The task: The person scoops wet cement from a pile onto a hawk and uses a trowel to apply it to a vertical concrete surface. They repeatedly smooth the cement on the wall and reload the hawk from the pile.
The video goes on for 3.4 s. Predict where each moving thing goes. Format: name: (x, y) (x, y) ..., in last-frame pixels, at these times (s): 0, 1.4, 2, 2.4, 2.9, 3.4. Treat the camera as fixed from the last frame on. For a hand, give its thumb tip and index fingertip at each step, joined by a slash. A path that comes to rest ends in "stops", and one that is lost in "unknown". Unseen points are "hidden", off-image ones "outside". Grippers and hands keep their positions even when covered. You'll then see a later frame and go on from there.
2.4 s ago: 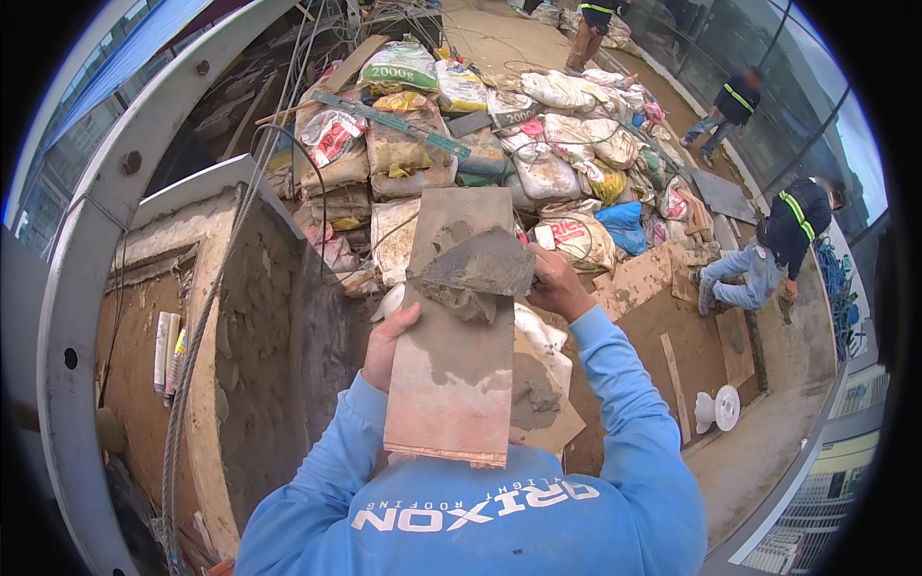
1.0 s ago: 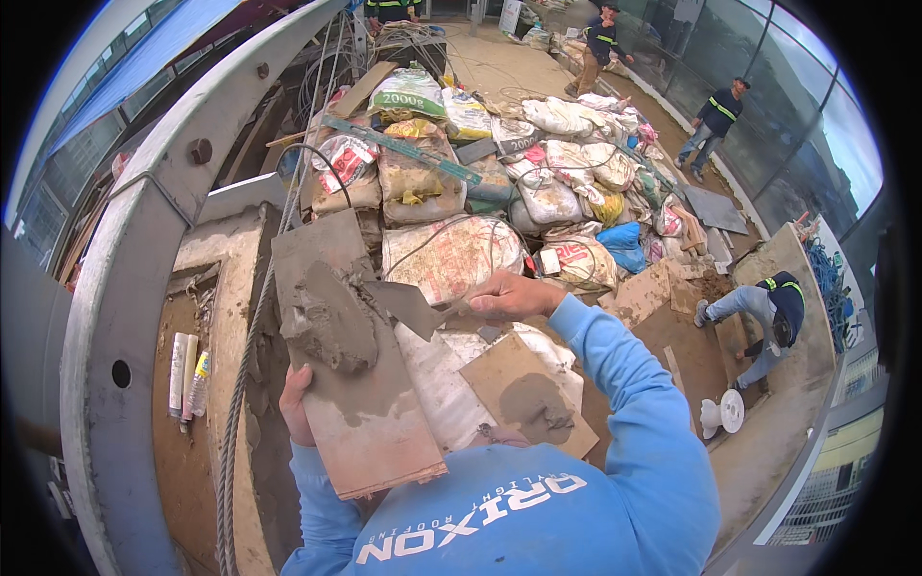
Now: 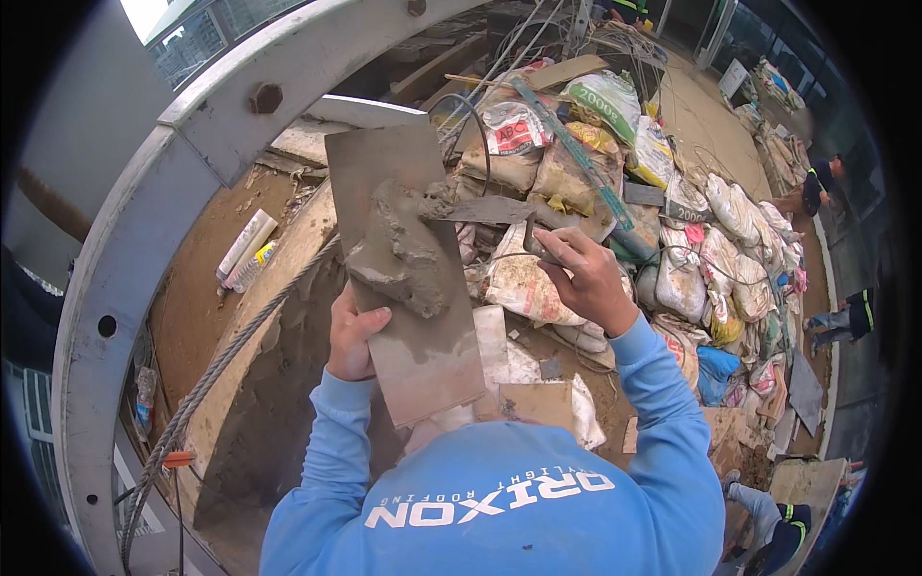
rectangular tile used as a hawk: (403, 279) (396, 306) (302, 370) (270, 413) (276, 399) (292, 399)
pointed metal trowel: (501, 213) (435, 207) (487, 223) (404, 247) (364, 289) (345, 275)
left hand: (385, 314)/(388, 262) (390, 353)/(376, 311) (306, 430)/(277, 394) (282, 463)/(250, 435) (285, 450)/(258, 413) (293, 440)/(265, 406)
right hand: (546, 266)/(539, 235) (476, 244)/(471, 211) (512, 239)/(520, 219) (418, 273)/(400, 278) (381, 299)/(372, 318) (353, 282)/(340, 302)

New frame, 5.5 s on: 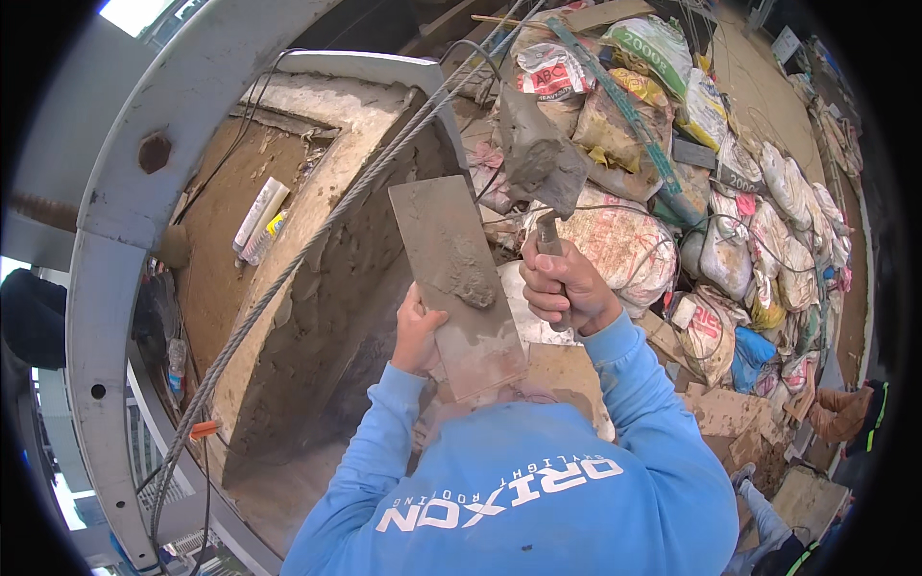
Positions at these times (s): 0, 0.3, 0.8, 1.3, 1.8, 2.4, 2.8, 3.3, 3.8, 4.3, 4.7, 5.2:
rectangular tile used as a hawk: (458, 288) (398, 354) (361, 403) (377, 325) (382, 293) (382, 311) (337, 347) (345, 361) (349, 353) (353, 344) (348, 302) (352, 324)
pointed metal trowel: (543, 170) (497, 222) (403, 218) (416, 229) (435, 301) (404, 282) (439, 215) (395, 221) (430, 204) (408, 275) (430, 310) (379, 311)
left hand: (446, 315)/(439, 274) (380, 381)/(379, 352) (356, 435)/(351, 410) (365, 359)/(356, 328) (389, 325)/(376, 288) (384, 342)/(373, 311) (328, 370)/(320, 345) (340, 382)/(328, 363) unknown
right hand: (540, 255)/(537, 268) (487, 260)/(492, 265) (397, 238)/(410, 236) (430, 273)/(433, 270) (449, 364)/(456, 363) (413, 330)/(419, 336) (432, 252)/(438, 257) (401, 251)/(413, 246) (421, 218)/(431, 218) (423, 310)/(427, 311) (460, 352)/(465, 352) (392, 366)/(399, 366)

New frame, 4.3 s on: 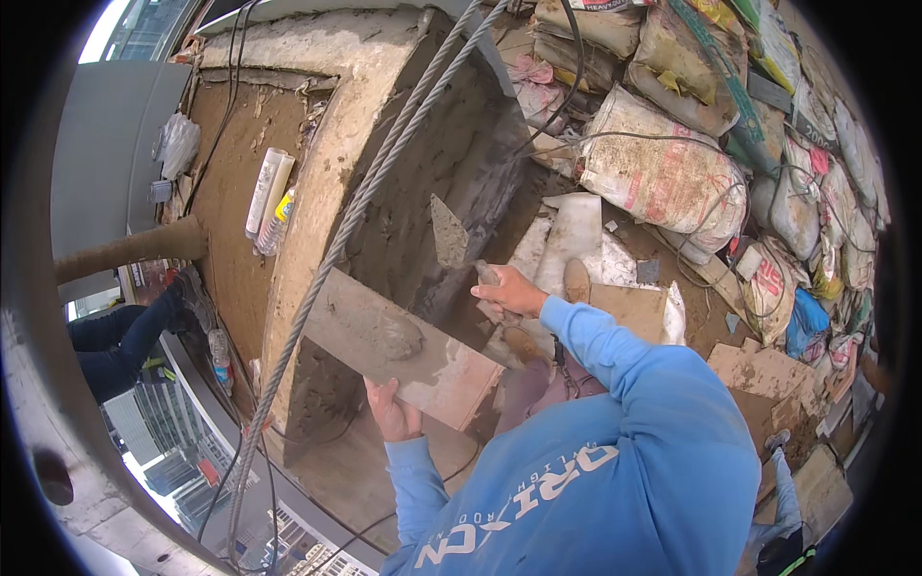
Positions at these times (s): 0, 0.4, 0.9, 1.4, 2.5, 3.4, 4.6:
rectangular tile used as a hawk: (398, 347) (383, 304) (392, 331) (390, 365) (404, 366) (545, 306) (608, 331)
pointed metal trowel: (454, 245) (486, 305) (423, 316) (469, 242) (463, 255) (641, 278) (723, 332)
left hand: (398, 381)/(376, 349) (403, 336)/(373, 305) (426, 363)/(396, 335) (398, 399)/(382, 376) (388, 390)/(385, 369) (494, 317)/(518, 270) (556, 328)/(596, 276)
right hand: (475, 289)/(480, 286) (523, 354)/(529, 354) (445, 375)/(453, 374) (475, 300)/(482, 297) (496, 302)/(502, 277) (705, 312)/(711, 301) (721, 396)/(697, 393)

